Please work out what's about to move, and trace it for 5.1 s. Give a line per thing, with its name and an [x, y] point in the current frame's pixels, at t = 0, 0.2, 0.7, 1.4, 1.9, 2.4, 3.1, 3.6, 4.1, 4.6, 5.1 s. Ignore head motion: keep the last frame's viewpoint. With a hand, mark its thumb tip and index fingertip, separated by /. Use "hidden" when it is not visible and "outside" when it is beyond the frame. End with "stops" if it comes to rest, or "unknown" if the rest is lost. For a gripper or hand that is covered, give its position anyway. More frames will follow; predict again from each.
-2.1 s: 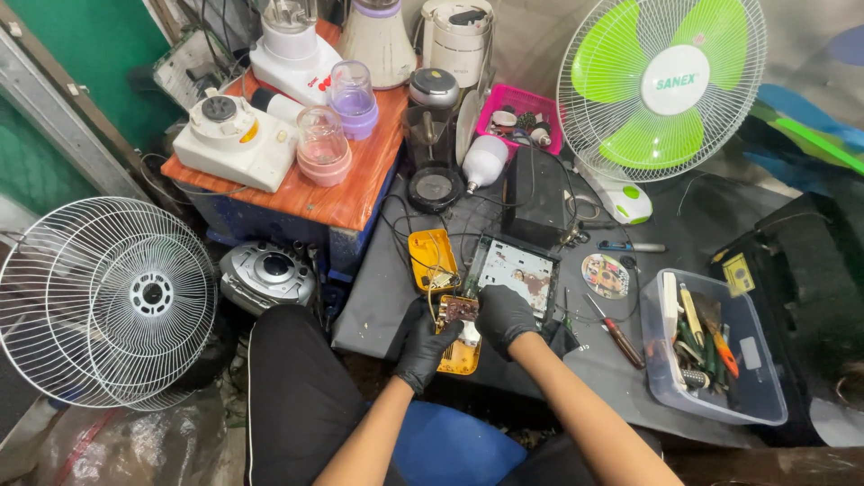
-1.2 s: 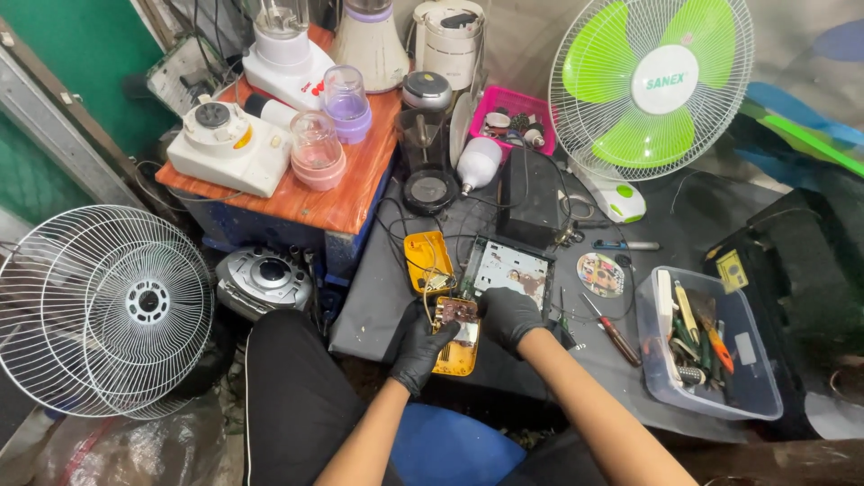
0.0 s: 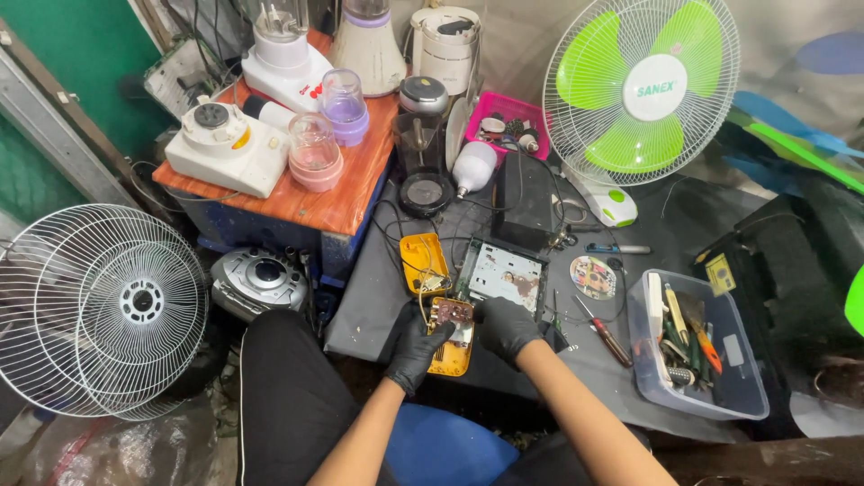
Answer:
right hand: [483, 330]/[476, 325] [477, 333]/[473, 334] [469, 327]/[470, 320] [477, 329]/[471, 326] [479, 329]/[477, 325] [456, 337]/[457, 332] [476, 322]/[474, 327] [478, 326]/[476, 323] [475, 329]/[477, 328] [476, 329]/[473, 330] [481, 322]/[481, 317]

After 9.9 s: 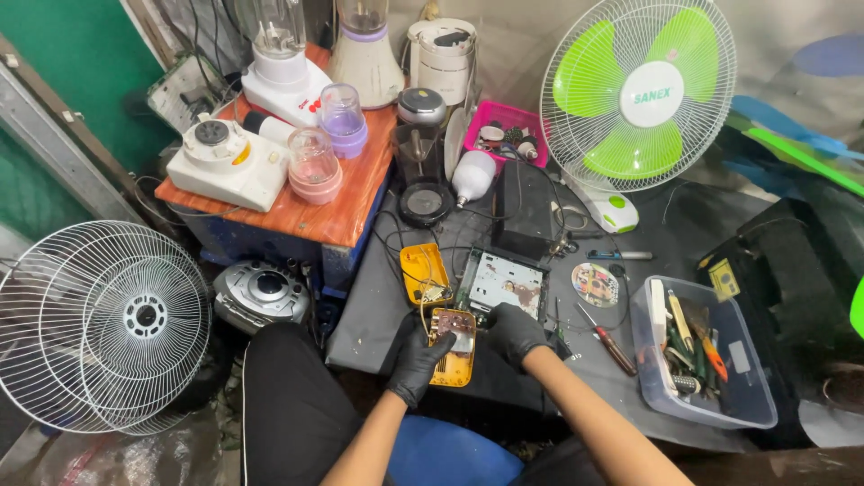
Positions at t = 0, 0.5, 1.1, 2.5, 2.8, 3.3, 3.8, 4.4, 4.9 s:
left hand: [470, 339]/[459, 323] [470, 338]/[453, 321] [454, 335]/[450, 317] stops
right hand: [480, 336]/[483, 327] [476, 335]/[472, 334] [478, 335]/[473, 336] [487, 335]/[480, 354] [481, 332]/[484, 341] [485, 337]/[474, 342] [476, 343]/[476, 355] [474, 340]/[469, 354] [487, 325]/[483, 329]

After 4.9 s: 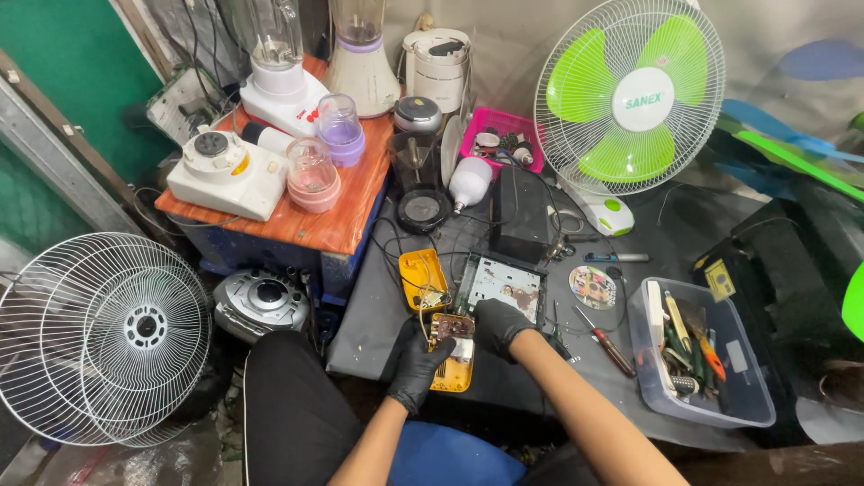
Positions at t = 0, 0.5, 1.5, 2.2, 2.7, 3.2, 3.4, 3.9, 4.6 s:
screwdriver with black and orange handle: hidden hidden hidden hidden hidden hidden [482, 338] [503, 341] [483, 333]
right hand: [486, 327]/[482, 331] [476, 334]/[471, 339] [492, 334]/[469, 335] [488, 337]/[477, 337] [487, 341]/[483, 341] [487, 350]/[484, 354] [492, 351]/[489, 353] [492, 345]/[491, 336] [498, 349]/[486, 347]

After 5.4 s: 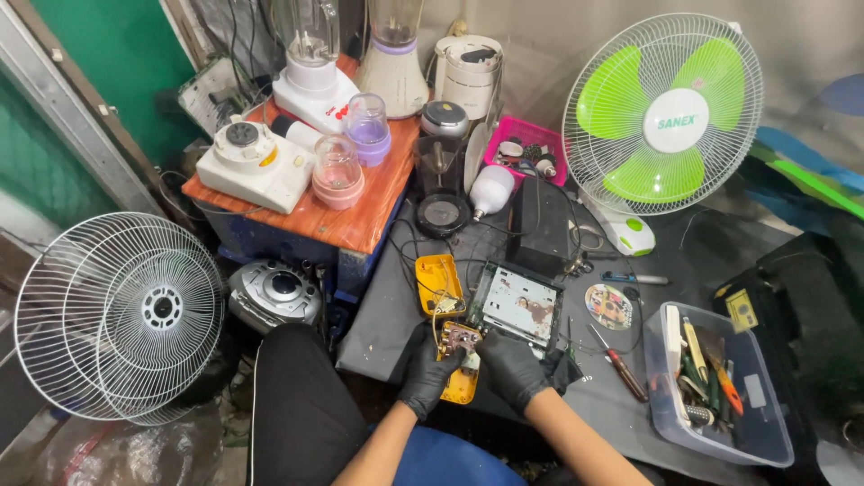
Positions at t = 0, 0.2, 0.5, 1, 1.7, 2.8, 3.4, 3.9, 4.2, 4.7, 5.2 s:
yellow casing with brown circuit board: [459, 362] [460, 362] [459, 363] [460, 362] [462, 362] [456, 354] [456, 355] [451, 351] [454, 345] [471, 347] [470, 351]
screwdriver with black and orange handle: [486, 346] [492, 344] hidden hidden hidden [486, 341] [493, 344] [507, 357] [501, 364] hidden hidden
left hand: [466, 348]/[458, 328] [465, 347]/[457, 329] [464, 347]/[453, 325] [464, 347]/[456, 327] [466, 348]/[453, 324] [459, 342]/[449, 324] [464, 341]/[455, 328] [459, 336]/[444, 320] [450, 337]/[448, 320] [471, 353]/[470, 322] [467, 358]/[465, 325]
right hand: [494, 356]/[486, 358] [502, 353]/[489, 358] [490, 351]/[482, 354] [495, 346]/[493, 357] [497, 345]/[493, 355] [483, 344]/[485, 347] [491, 354]/[489, 343] [504, 359]/[504, 349] [499, 364]/[496, 343] [499, 375]/[502, 368] [501, 366]/[506, 358]

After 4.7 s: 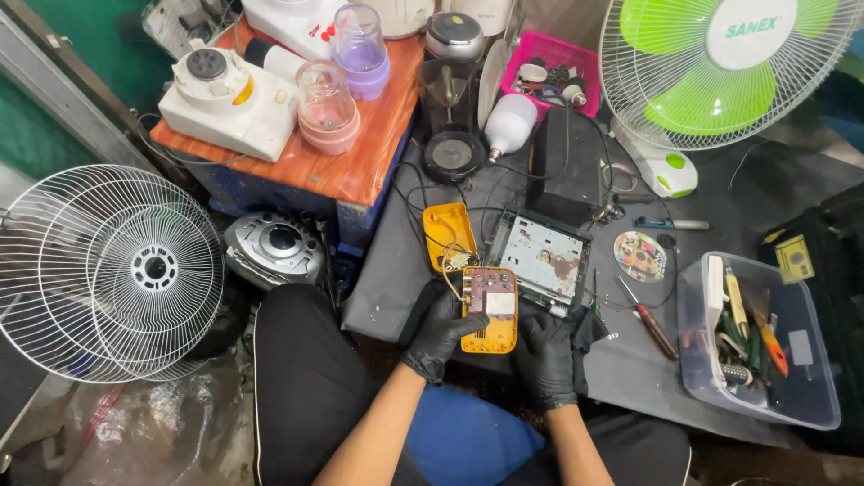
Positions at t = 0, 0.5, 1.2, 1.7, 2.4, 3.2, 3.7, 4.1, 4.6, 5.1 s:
left hand: [489, 316]/[487, 281] [484, 319]/[481, 282] [503, 318]/[496, 287] [500, 314]/[492, 291] [505, 308]/[491, 287] [508, 307]/[490, 286] [508, 305]/[493, 287] [509, 305]/[495, 287] [507, 304]/[489, 286] [500, 310]/[486, 286]
right hand: [518, 334]/[521, 326] [520, 324]/[526, 315] [588, 308]/[598, 307] [580, 311]/[588, 306] [611, 326]/[617, 315] [603, 320]/[606, 308] [599, 318]/[611, 310] [582, 322]/[584, 312] [593, 315]/[597, 302] [598, 320]/[606, 306]

